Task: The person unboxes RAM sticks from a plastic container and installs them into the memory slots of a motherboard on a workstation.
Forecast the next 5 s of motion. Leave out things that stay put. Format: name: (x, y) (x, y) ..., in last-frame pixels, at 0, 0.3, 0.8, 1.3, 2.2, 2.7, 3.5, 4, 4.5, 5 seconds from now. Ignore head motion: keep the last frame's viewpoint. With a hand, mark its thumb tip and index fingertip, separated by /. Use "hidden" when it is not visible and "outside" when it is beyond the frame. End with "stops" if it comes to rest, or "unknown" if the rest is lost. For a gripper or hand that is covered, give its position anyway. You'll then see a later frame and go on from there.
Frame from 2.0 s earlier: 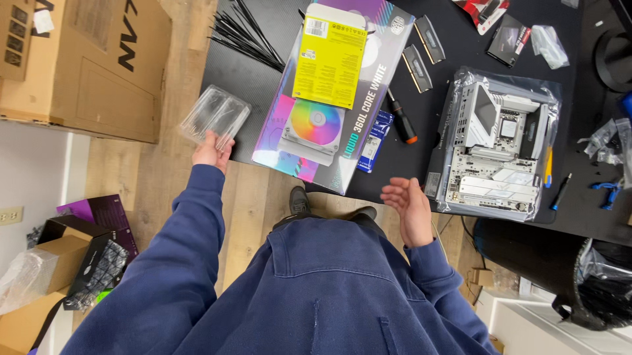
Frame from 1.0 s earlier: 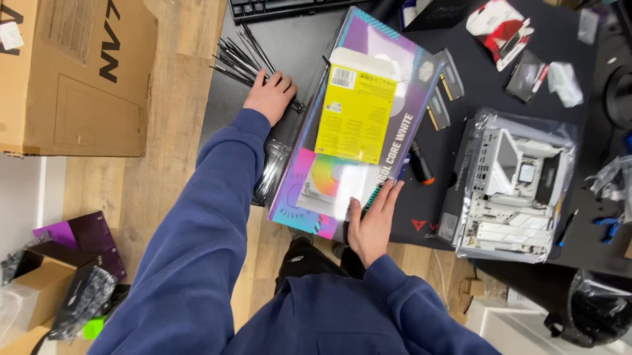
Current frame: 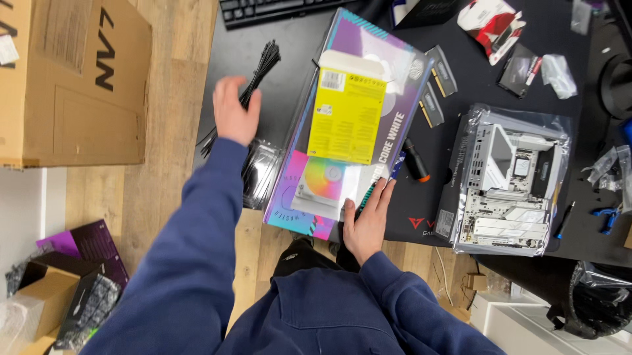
bundle of black zip ties: (247, 97) (242, 121) stops
purple liquid cooler box: (351, 126) (352, 124) (351, 121) (338, 124) stops
yellow RAM packaging box: (347, 111) (352, 110) (351, 102) (338, 102) (346, 105) stops
grey RAM stick: (431, 105) (431, 105) (431, 105) (431, 105) (431, 105) (439, 107) (488, 126) outside outside outside
left hand: (262, 92)/(246, 78) (306, 146)/(293, 121) (308, 146)/(292, 123) (298, 149)/(283, 127) (361, 200)/(363, 199) (423, 117)/(429, 108) (476, 118)/(473, 122) outside (606, 336)/outside outside
right hand: (350, 198)/(384, 175) (352, 194)/(388, 171) (359, 188)/(395, 161) (358, 184)/(391, 153) (438, 251)/(423, 249) (563, 270)/(534, 265) (608, 252)/(579, 251) (620, 270)/(604, 275) (624, 353)/(625, 336) outside

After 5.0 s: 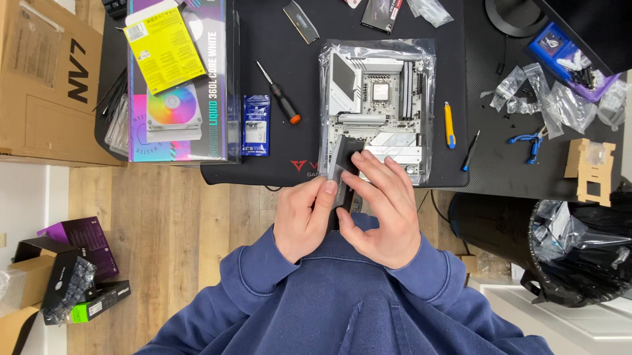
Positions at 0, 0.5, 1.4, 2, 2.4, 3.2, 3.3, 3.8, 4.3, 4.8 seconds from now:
grey RAM stick: (345, 180) (361, 174) (371, 178) (370, 188) (373, 200) (535, 191) (548, 187) (519, 176) (391, 144) (390, 108)
left hand: (329, 180)/(321, 212) (348, 172)/(340, 203) (359, 173)/(350, 202) (353, 188)/(338, 210) (362, 192)/(340, 211) (538, 183)/(520, 206) (549, 179)/(536, 201) (510, 163)/(497, 183) (387, 139)/(377, 158) (386, 100)/(379, 117)
right hand: (338, 205)/(344, 174) (360, 194)/(364, 172) (376, 186)/(377, 190) (568, 133)/(540, 127) (517, 266)/(503, 259) (566, 272)/(580, 271) (548, 273)/(552, 268) (491, 251)/(485, 245) (431, 213)/(424, 208) (472, 162)/(469, 158)

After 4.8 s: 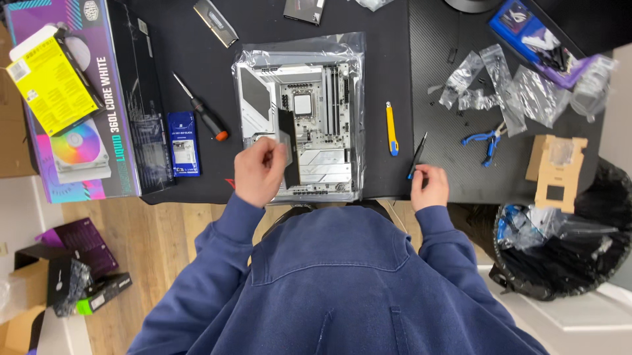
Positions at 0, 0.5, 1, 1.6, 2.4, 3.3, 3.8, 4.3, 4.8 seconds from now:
grey RAM stick: (287, 148) (340, 99) (328, 102) (330, 100) stops
left hand: (277, 142)/(275, 160) (343, 109)/(333, 123) (334, 101)/(325, 113) (339, 102)/(331, 115) (338, 101)/(330, 115) (338, 100)/(330, 112) (339, 100)/(331, 111) (341, 99)/(332, 109) (345, 96)/(337, 73)
right hand: (419, 171)/(416, 168) (429, 159)/(433, 157) (431, 160)/(435, 158) stops

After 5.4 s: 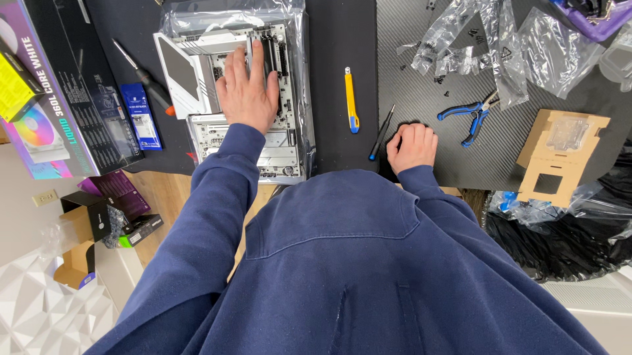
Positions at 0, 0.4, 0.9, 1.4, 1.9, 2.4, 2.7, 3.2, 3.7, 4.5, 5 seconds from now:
grey RAM stick: (254, 74) (255, 80) (255, 80) (257, 84) (255, 85) (258, 85) (260, 85) (261, 82) (261, 83) (262, 82) (247, 78)
left hand: (274, 74)/(256, 44) (217, 91)/(189, 70) (217, 23)/outside unknown
right hand: (399, 138)/(403, 137) (397, 138)/(401, 138) (343, 138)/(352, 131) (262, 113)/(302, 98) (265, 114)/(293, 102) (267, 113)/(296, 102) (270, 113)/(302, 101) (267, 113)/(296, 102) (267, 111)/(294, 101) (263, 112)/(292, 100) (246, 58)/(281, 60)

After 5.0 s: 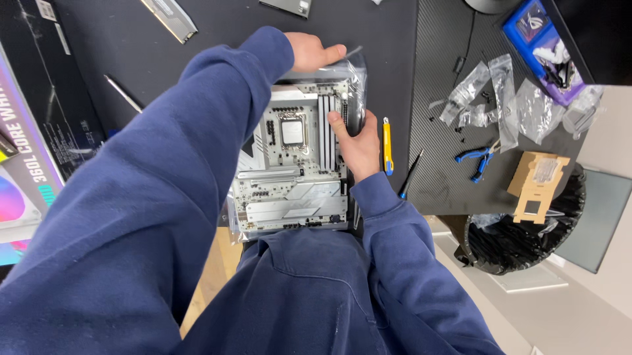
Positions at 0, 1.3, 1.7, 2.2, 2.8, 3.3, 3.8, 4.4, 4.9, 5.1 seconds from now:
grey RAM stick: (171, 18) (171, 18) (171, 18) (171, 18) (177, 16) (200, 112) (404, 262) (434, 315) (438, 322) (437, 327)
left hand: (347, 48)/(314, 56) (347, 49)/(317, 72) (334, 48)/(316, 32) (160, 137)/(161, 133) (160, 7)/outside (190, 112)/(183, 115) (398, 311)/(401, 306) (411, 325)/(394, 337) (417, 332)/(397, 339) (416, 336)/(397, 342)
right hand: (334, 114)/(351, 112) (335, 98)/(357, 104) (338, 142)/(374, 121) (359, 184)/(358, 176) (395, 232)/(370, 224) (397, 219)/(373, 214) (406, 275)/(402, 281) (432, 336)/(453, 337) (430, 343)/(445, 341) (430, 347)/(442, 347)

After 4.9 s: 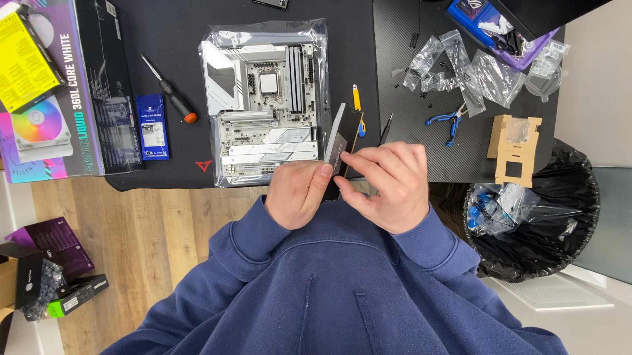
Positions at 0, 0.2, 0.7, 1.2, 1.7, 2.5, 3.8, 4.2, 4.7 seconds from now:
grey RAM stick: (342, 151) (339, 154) (332, 163) (326, 172) (330, 178) (352, 185) (385, 172) (327, 154) (251, 184)
left hand: (326, 164)/(319, 190) (324, 166)/(318, 191) (317, 174)/(311, 198) (315, 181)/(308, 206) (311, 182)/(308, 210) (326, 191)/(308, 211) (345, 175)/(331, 201) (304, 167)/(292, 192) (245, 175)/(242, 189)
right hand: (338, 173)/(343, 157) (336, 174)/(339, 160) (330, 183)/(333, 171) (324, 188)/(327, 181) (327, 185)/(332, 185) (493, 130)/(484, 133) (517, 245)/(513, 252) (392, 175)/(373, 168) (266, 191)/(269, 190)

